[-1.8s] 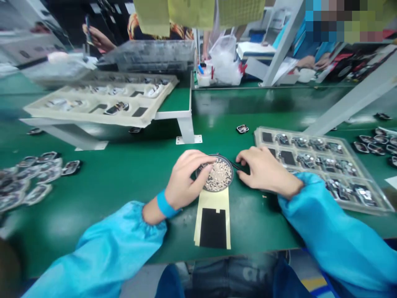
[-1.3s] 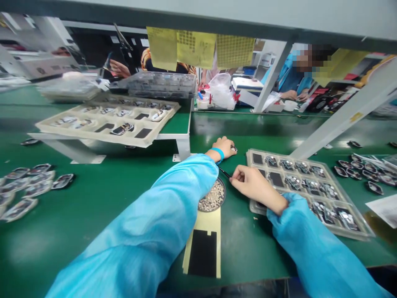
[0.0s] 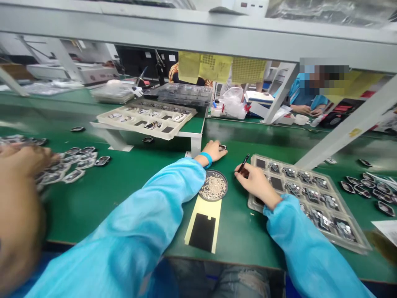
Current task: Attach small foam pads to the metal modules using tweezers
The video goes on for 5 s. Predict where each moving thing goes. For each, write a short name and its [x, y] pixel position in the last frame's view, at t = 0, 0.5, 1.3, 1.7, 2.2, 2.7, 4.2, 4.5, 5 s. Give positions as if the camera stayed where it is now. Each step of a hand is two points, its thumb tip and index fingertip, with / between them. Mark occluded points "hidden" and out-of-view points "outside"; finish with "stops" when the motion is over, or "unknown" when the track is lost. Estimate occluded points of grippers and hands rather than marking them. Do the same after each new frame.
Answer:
black tweezers: [243, 165] [242, 200] [255, 198] [242, 202] [242, 204] [239, 202] [218, 179] [221, 183] [234, 189]
black rounded watch-style casing: [221, 147] [204, 182] [205, 187] [208, 193] [207, 193] [207, 194] [204, 189] [205, 186] [205, 181]
left hand: [226, 153]/[220, 148] [208, 195]/[210, 176] [213, 195]/[215, 184] [212, 190]/[216, 186] [211, 191]/[217, 186] [211, 190]/[216, 187] [211, 190]/[204, 182] [213, 185]/[207, 180] [205, 174]/[210, 174]
right hand: [236, 173]/[235, 172] [218, 198]/[217, 196] [227, 193]/[227, 188] [223, 191]/[221, 188] [221, 194]/[219, 189] [221, 196]/[219, 190] [234, 185]/[228, 182] [230, 187]/[227, 188] [226, 187]/[226, 191]

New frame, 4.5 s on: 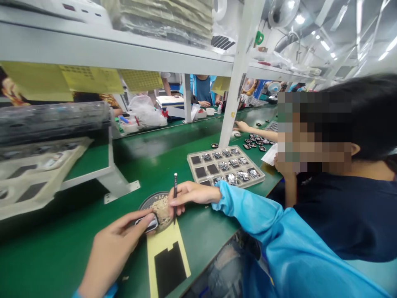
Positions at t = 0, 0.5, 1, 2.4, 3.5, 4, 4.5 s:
black tweezers: [175, 198] [173, 200] [201, 158] [172, 192] [171, 193] stops
black rounded watch-style casing: [147, 223] [144, 218] [149, 221] [153, 205] [155, 210] stops
left hand: [155, 216]/[149, 213] [137, 213]/[149, 205] [156, 215]/[154, 208] [158, 217]/[153, 195] [160, 212]/[157, 197] [159, 214]/[158, 199] [160, 210]/[161, 201]
right hand: [170, 206]/[172, 207] [168, 208]/[172, 210] [194, 162]/[194, 173] [156, 203]/[163, 209] [156, 207]/[168, 211] [158, 211]/[162, 200] [155, 210]/[162, 208]

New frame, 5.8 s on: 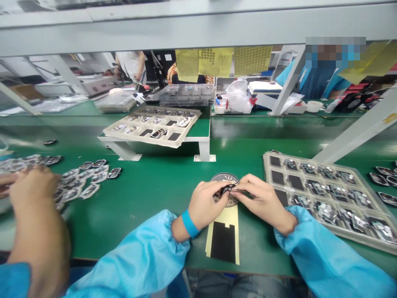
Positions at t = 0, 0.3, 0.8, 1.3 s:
black rounded watch-style casing: [226, 190] [225, 191] [182, 155] [176, 155]
left hand: [227, 192]/[233, 185] [227, 192]/[233, 186] [179, 154]/[177, 152] [179, 160]/[176, 152]
right hand: [236, 193]/[232, 189] [234, 193]/[234, 194] [237, 189]/[232, 187] [234, 201]/[230, 197]

